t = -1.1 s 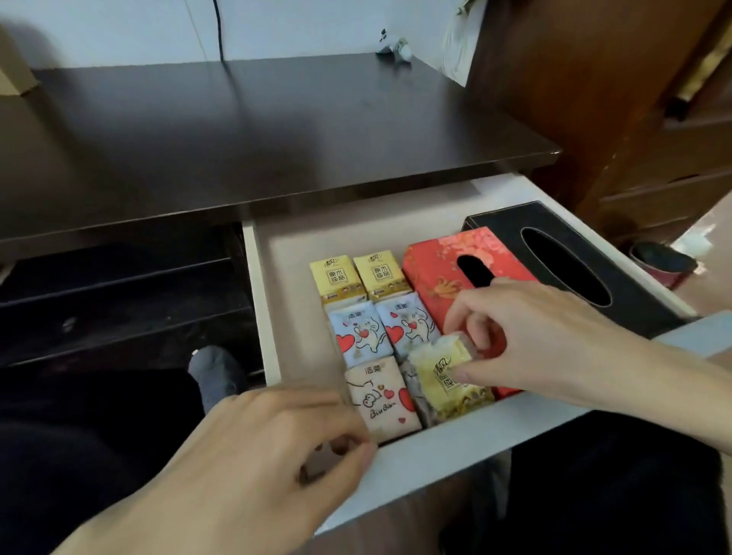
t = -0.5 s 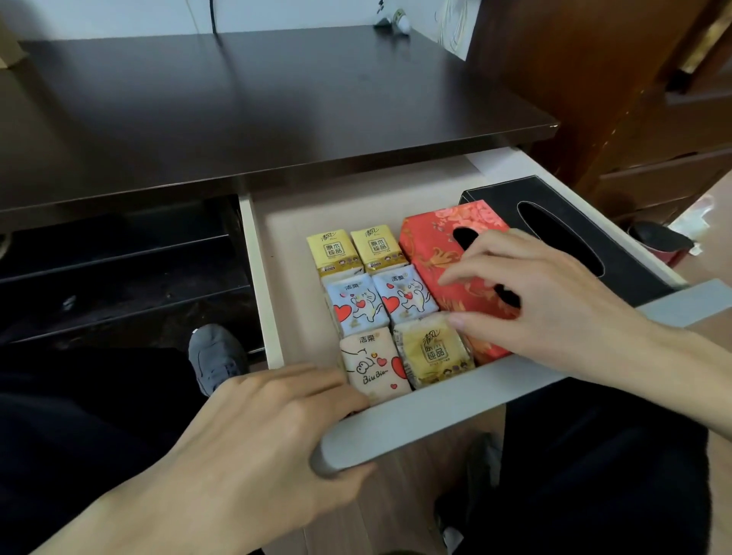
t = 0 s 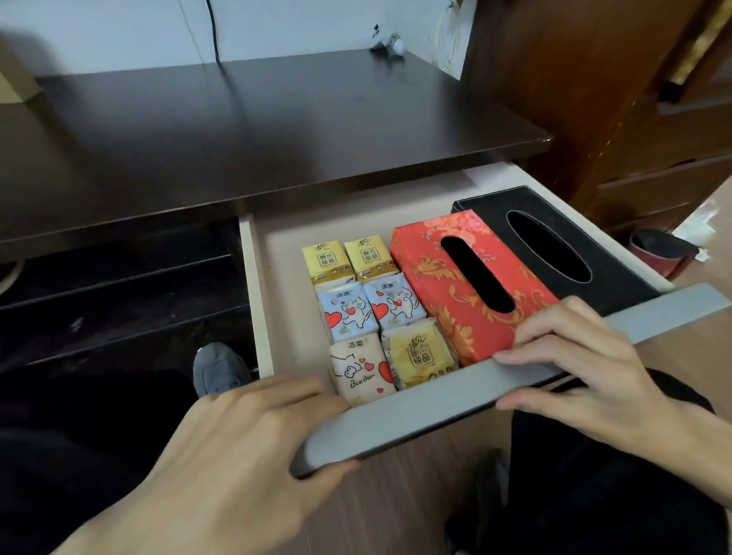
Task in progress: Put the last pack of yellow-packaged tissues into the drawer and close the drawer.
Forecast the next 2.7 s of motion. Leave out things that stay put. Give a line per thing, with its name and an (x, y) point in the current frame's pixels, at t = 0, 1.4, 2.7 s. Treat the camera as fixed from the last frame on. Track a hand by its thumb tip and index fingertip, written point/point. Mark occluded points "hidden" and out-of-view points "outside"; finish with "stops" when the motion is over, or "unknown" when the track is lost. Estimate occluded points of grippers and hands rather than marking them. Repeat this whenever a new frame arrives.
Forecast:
drawer with silver-edged dark front: (446, 315) (415, 240) (378, 243)
left hand: (360, 480)/(354, 443) (315, 334)/(249, 287) (317, 255)/(281, 212)
right hand: (492, 390)/(498, 348) (541, 228)/(571, 211) (428, 213)/(444, 186)

